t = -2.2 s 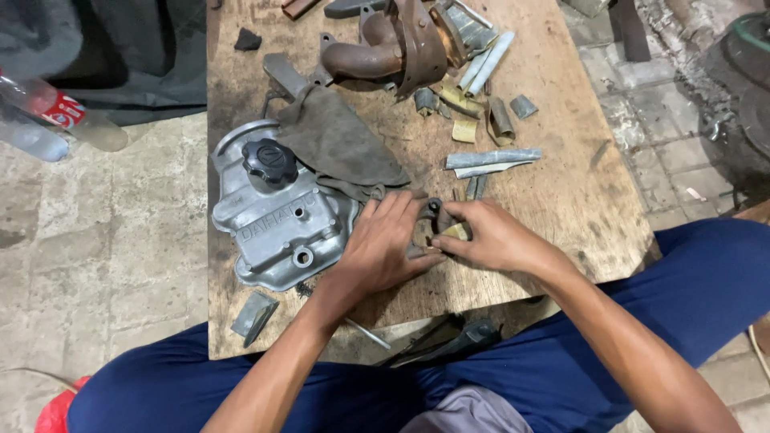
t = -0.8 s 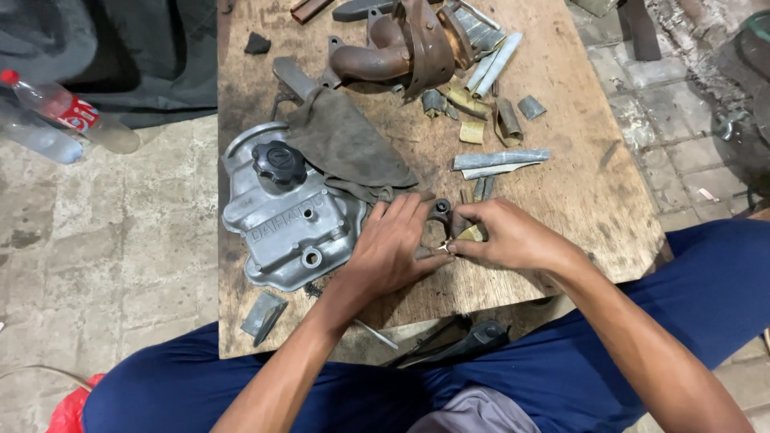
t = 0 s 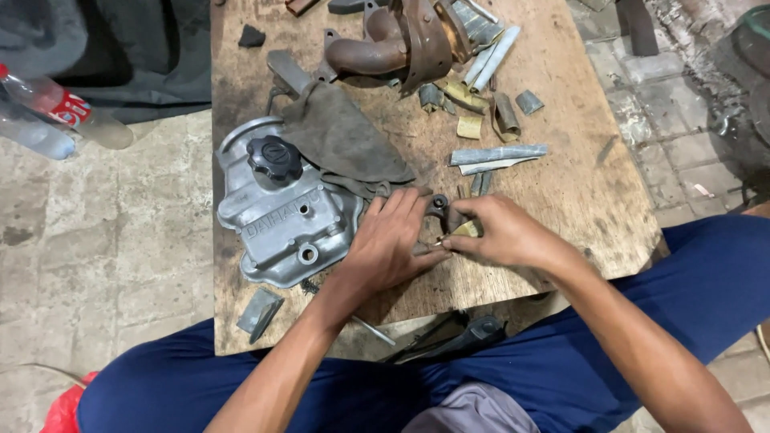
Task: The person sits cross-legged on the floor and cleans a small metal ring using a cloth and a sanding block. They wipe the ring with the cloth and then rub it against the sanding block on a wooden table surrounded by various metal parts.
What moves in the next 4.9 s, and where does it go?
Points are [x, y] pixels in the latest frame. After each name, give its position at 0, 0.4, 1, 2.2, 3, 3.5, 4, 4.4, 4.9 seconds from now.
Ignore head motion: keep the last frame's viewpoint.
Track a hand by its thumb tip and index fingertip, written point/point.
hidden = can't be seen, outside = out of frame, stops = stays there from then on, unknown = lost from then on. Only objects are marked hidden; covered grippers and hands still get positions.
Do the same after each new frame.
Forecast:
small yellowish sandpaper piece: [467, 229] [487, 213] [471, 239] stops
right hand: [449, 246]/[451, 241] [466, 230]/[467, 230] [455, 244]/[462, 243] [454, 242]/[457, 243] [453, 242]/[454, 241] [450, 250]/[458, 248] [454, 245]/[457, 250] [450, 247]/[458, 246] [451, 253]/[453, 245]

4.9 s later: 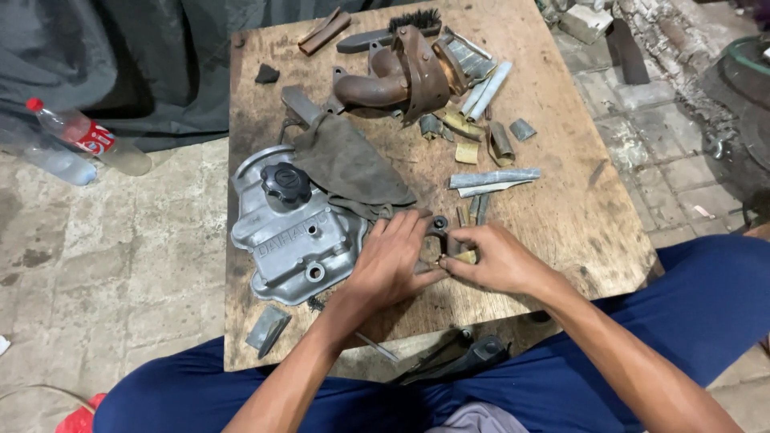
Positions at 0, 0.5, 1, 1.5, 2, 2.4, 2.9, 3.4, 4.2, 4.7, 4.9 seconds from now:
small yellowish sandpaper piece: [466, 256] [472, 250] [471, 248] [471, 248] [470, 252] [466, 248] [466, 247] [478, 240] [474, 256] stops
right hand: [451, 267]/[453, 260] [451, 255]/[456, 260] [449, 254]/[457, 252] [451, 255]/[458, 254] [453, 262]/[458, 260] [453, 260]/[457, 259] [453, 256]/[448, 249] [458, 239]/[459, 242] [462, 261]/[463, 259] stops

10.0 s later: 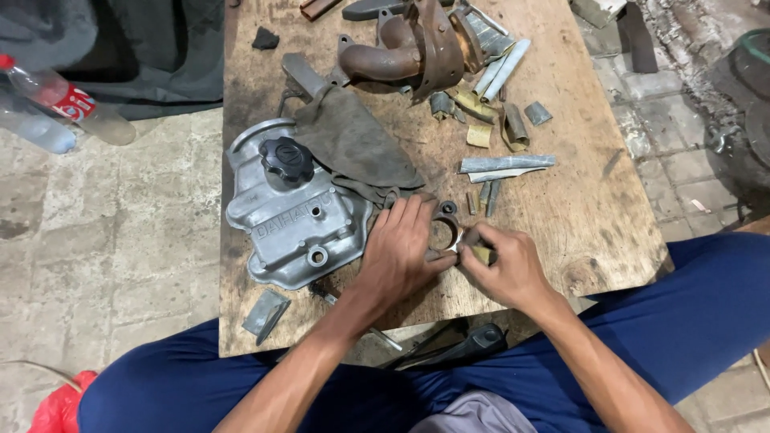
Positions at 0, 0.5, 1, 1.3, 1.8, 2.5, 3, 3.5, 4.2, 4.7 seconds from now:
right hand: [461, 248]/[468, 251] [463, 251]/[466, 253] [463, 253]/[468, 251] [461, 254]/[466, 254] [461, 253]/[467, 253] [477, 244]/[475, 239] [471, 251]/[473, 254] [471, 254]/[479, 260] [469, 253]/[478, 257] [474, 244]/[472, 244]

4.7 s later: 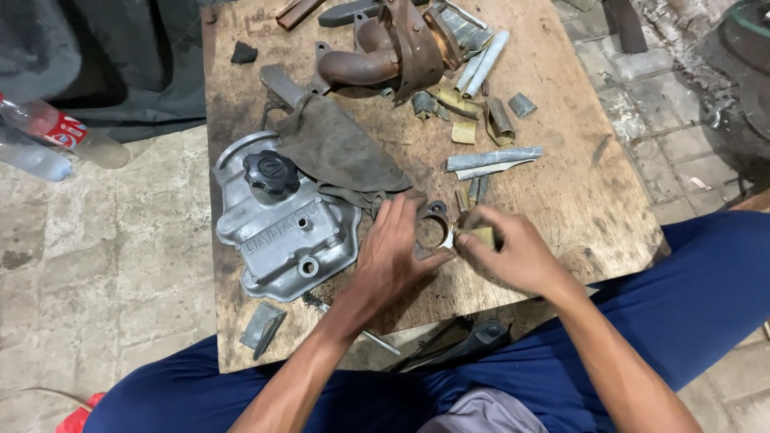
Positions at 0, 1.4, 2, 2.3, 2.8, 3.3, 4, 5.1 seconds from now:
small yellowish sandpaper piece: [480, 237] [456, 236] [472, 240] [480, 241] [469, 245] [476, 241] [469, 251] [474, 250]
right hand: [466, 239]/[464, 239] [446, 240]/[447, 237] [461, 249]/[452, 234] [469, 241]/[466, 241] [456, 253]/[463, 247] [465, 250]/[463, 245] [454, 251]/[466, 249] [456, 247]/[468, 254]

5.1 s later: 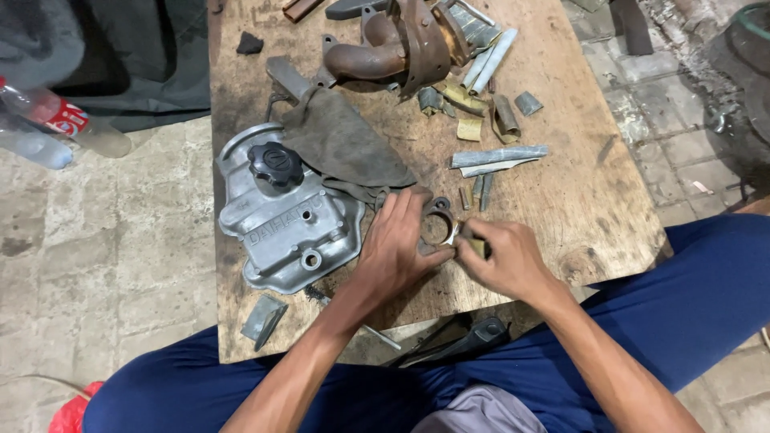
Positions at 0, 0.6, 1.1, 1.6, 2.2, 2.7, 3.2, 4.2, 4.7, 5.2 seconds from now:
small yellowish sandpaper piece: [478, 247] [476, 248] [474, 252] [475, 250] [476, 247] [482, 229] [469, 239] [474, 232] [468, 235] [479, 240]
right hand: [459, 243]/[471, 250] [456, 242]/[475, 249] [455, 243]/[472, 256] [457, 246]/[477, 255] [455, 240]/[473, 250] [472, 230]/[464, 231] [463, 243]/[463, 237] [456, 242]/[453, 229] [448, 239]/[450, 232] [459, 247]/[460, 238]

